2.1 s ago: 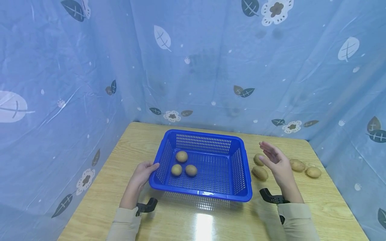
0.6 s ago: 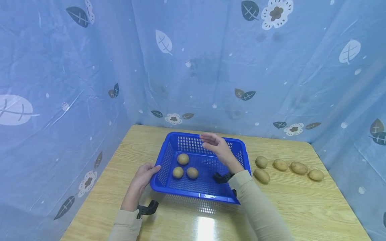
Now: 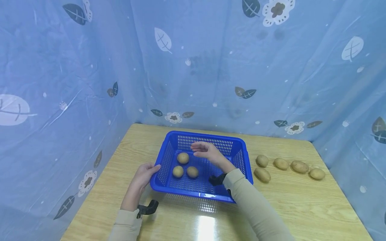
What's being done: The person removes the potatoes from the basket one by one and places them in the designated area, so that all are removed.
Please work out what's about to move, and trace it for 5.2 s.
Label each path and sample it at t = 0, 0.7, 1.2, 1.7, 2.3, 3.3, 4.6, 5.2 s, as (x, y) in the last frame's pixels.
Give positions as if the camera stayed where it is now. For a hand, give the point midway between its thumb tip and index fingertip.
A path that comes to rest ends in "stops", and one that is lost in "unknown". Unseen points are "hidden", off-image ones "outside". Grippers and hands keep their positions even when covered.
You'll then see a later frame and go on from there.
round brown potato: (192, 172) (192, 172) (192, 172) (193, 172) (192, 172) (193, 163) (201, 145) (210, 142)
right hand: (193, 150) (191, 165) (191, 170) (190, 173) (191, 174) (192, 165) (200, 146) (210, 142)

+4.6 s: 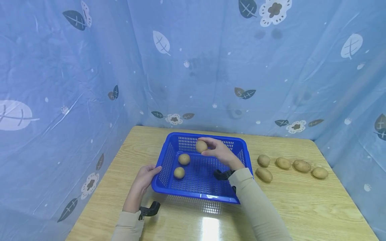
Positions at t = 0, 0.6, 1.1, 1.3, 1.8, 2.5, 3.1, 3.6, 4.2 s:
round brown potato: (201, 146) (210, 143) (221, 142) (229, 141) (252, 141) (275, 157) (280, 171) (280, 174) (280, 175)
right hand: (200, 147) (210, 143) (221, 141) (229, 140) (253, 140) (278, 156) (283, 169) (283, 173) (283, 174)

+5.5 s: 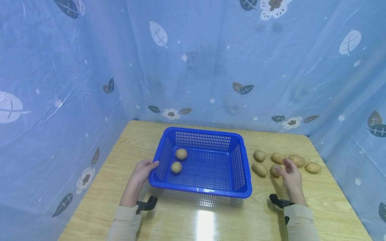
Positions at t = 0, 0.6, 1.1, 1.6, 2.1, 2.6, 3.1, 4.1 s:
right hand: (284, 162) (278, 153) (275, 147) (261, 138) (236, 133) (216, 133) (201, 135) (186, 144)

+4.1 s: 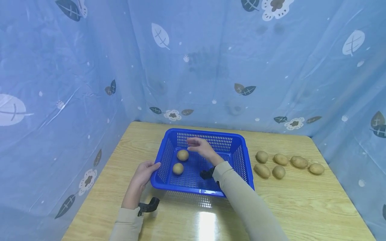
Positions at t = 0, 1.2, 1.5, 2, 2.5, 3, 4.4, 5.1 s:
larger oval potato: (183, 155) (183, 155) (183, 155) (183, 155) (183, 154) (184, 149) (222, 135) (258, 141)
right hand: (188, 145) (183, 154) (183, 155) (182, 156) (183, 155) (183, 150) (224, 135) (261, 140)

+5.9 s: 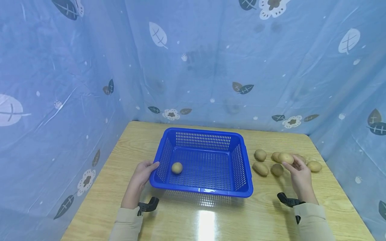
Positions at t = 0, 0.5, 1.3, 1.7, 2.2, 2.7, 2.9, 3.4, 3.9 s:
larger oval potato: (286, 159) (292, 168) (292, 170) (293, 171) stops
right hand: (289, 158) (296, 166) (296, 169) (299, 169) (301, 169) (307, 162) (302, 157) (288, 151) (278, 144)

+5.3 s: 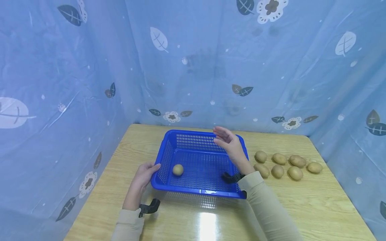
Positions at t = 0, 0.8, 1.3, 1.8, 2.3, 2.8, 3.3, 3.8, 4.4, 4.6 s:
small yellowish potato: (178, 170) (178, 170) (178, 170) (178, 170) (178, 169) (177, 168) (179, 164) (182, 156) (184, 148) (188, 144)
right hand: (217, 134) (190, 141) (181, 152) (179, 164) (176, 170) (176, 171) (178, 167) (181, 157) (184, 148) (187, 145)

